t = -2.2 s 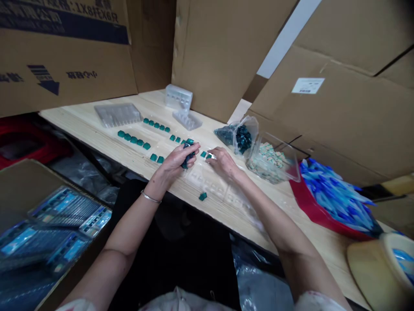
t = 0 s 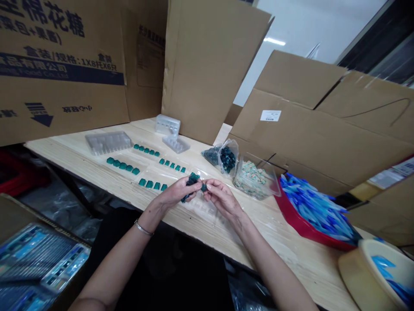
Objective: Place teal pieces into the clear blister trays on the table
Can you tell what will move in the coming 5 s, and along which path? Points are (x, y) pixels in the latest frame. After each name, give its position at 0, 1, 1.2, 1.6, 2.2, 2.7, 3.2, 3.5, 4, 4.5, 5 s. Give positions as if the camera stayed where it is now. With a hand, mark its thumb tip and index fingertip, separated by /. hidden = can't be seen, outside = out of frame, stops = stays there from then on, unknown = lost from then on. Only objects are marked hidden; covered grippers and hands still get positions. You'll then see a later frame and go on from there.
handful of teal pieces: (191, 181) (192, 182) (195, 184) (194, 187) (181, 177) (180, 179) (181, 181) (183, 181) (187, 181) stops
small teal piece: (204, 187) (206, 188) (207, 190) (207, 184) (205, 178) (203, 179) (203, 181) hidden hidden hidden hidden
left hand: (202, 184)/(200, 188) (204, 184)/(202, 187) (206, 186)/(204, 190) (205, 184)/(205, 188) (192, 172)/(191, 176) (191, 171)/(190, 176) (192, 173)/(191, 177) (195, 177)/(193, 179) (198, 180)/(196, 183) (198, 176)/(196, 177) (197, 179)/(198, 178)
right hand: (208, 186)/(206, 186) (212, 188)/(211, 182) (211, 190)/(213, 182) (209, 188)/(211, 182) (208, 177)/(206, 177) (204, 178)/(202, 178) (202, 180)/(200, 182) (201, 179)/(200, 174) (199, 171)/(197, 171) (205, 170)/(203, 169) (199, 181)/(197, 174)

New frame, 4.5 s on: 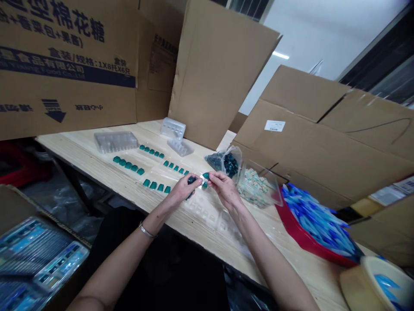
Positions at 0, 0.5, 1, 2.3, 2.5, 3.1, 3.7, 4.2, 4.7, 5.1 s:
small teal piece: (206, 176) (206, 181) (205, 182) (211, 187) stops
left hand: (203, 180)/(200, 181) (202, 184)/(203, 182) (202, 184)/(202, 182) (196, 172)/(201, 177) (196, 172)/(202, 179) (206, 181)/(203, 179) (206, 183)/(204, 182) (206, 186)/(205, 182) stops
right hand: (210, 175)/(208, 174) (204, 185)/(202, 178) (206, 187)/(201, 177) (209, 188)/(208, 187) (208, 182)/(206, 179) (210, 176)/(208, 172) (209, 182)/(204, 183) (211, 185)/(207, 184) (208, 188)/(204, 187) (209, 187)/(206, 182)

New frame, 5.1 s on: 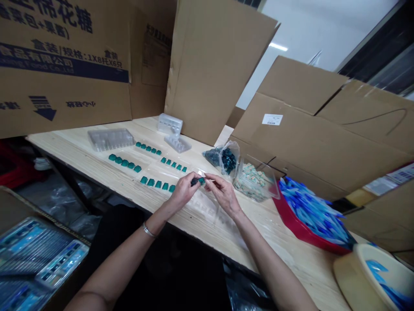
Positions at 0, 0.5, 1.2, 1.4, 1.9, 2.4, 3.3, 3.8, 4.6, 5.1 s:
handful of teal pieces: (194, 181) (195, 182) (185, 177) (185, 177) (187, 184) (193, 193) (192, 191) (193, 190) (192, 190) (193, 184)
small teal piece: (202, 181) (205, 184) (216, 184) stops
left hand: (201, 182)/(201, 180) (203, 184)/(201, 184) (199, 174)/(194, 176) (198, 173)/(195, 178) (192, 168)/(196, 175) (202, 178)/(205, 184) (197, 173)/(202, 180) (196, 172)/(205, 178) (203, 178)/(203, 177) (204, 181)/(203, 179)
right hand: (207, 182)/(203, 177) (209, 188)/(206, 183) (217, 183)/(214, 182) (213, 184)/(211, 184) (215, 186)/(213, 181) (214, 186)/(212, 187) (213, 184)/(211, 181) (201, 185)/(199, 181) (209, 180)/(211, 174) (208, 180)/(207, 177)

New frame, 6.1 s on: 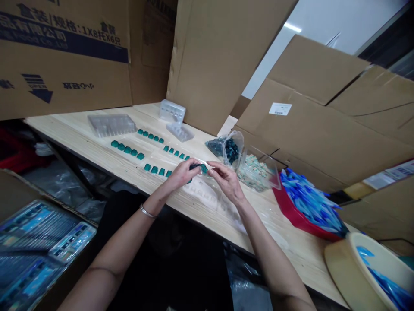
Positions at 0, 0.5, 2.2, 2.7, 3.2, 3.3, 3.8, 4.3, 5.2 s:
handful of teal pieces: (193, 168) (192, 172) (175, 162) (200, 178) (224, 193) (234, 197) (216, 202) (205, 204) (173, 192)
small teal piece: (204, 168) (204, 171) (186, 186) stops
small teal piece: hidden hidden hidden hidden hidden hidden (228, 207) (219, 204) (194, 190)
left hand: (202, 169)/(203, 170) (205, 171)/(203, 175) (184, 148)/(186, 153) unknown
right hand: (210, 173)/(206, 165) (208, 175)/(204, 168) (200, 181)/(200, 184) (343, 215)/(336, 208) unknown

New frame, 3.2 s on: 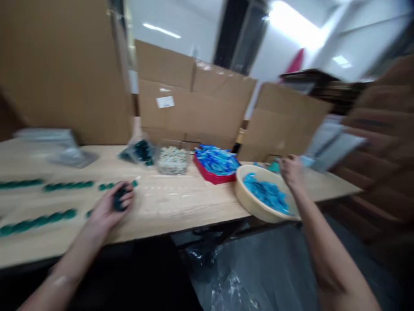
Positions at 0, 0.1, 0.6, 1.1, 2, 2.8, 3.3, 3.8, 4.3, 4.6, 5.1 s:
handful of teal pieces: (120, 198) (129, 196) (115, 212) (106, 220) (51, 236) (63, 231) (67, 234) (66, 231) (75, 235) (76, 236) (77, 226)
small teal piece: hidden hidden (114, 211) (107, 213) (89, 215) hidden hidden hidden hidden (74, 218) (74, 218)
small teal piece: hidden hidden hidden hidden hidden hidden (82, 207) (87, 211) (90, 211) (95, 211) hidden
left hand: (124, 186)/(122, 185) (131, 183)/(130, 184) (111, 196)/(114, 198) (103, 204)/(103, 206) (48, 221)/(42, 223) (57, 215)/(64, 207) (66, 212)/(73, 210) (80, 216)/(92, 212) (84, 214)/(90, 215) (88, 214)/(95, 216) (92, 211)/(97, 217)

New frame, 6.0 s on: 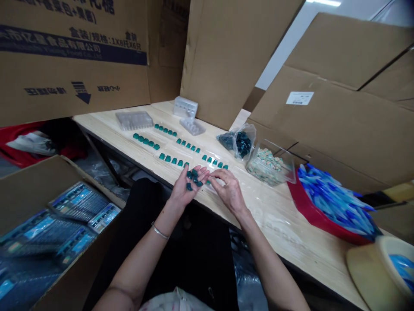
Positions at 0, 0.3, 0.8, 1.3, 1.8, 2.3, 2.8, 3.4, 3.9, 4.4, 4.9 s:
handful of teal pieces: (193, 179) (193, 179) (200, 179) (201, 180) (201, 181) (198, 179) (193, 177) (198, 186) (198, 184) (197, 182) (202, 181)
small teal piece: hidden (201, 183) (212, 172) (212, 175) (210, 179) (223, 180) (215, 182) (215, 182) (216, 182) hidden hidden
small teal piece: hidden hidden hidden hidden hidden hidden hidden hidden hidden (206, 182) (215, 176)
left hand: (190, 165)/(199, 167) (191, 165)/(199, 167) (212, 177)/(212, 175) (211, 179)/(212, 176) (209, 180)/(210, 179) (211, 178)/(210, 180) (206, 174)/(207, 175) (207, 176)/(208, 176) (203, 172)/(205, 174) (199, 169)/(206, 169) (214, 178)/(215, 178)
right hand: (208, 180)/(205, 177) (200, 186)/(197, 179) (216, 178)/(214, 173) (216, 180)/(213, 176) (215, 185)/(210, 180) (225, 184)/(222, 180) (216, 183)/(213, 182) (215, 183)/(213, 182) (214, 184)/(214, 182) (205, 184)/(203, 179) (218, 181)/(216, 176)

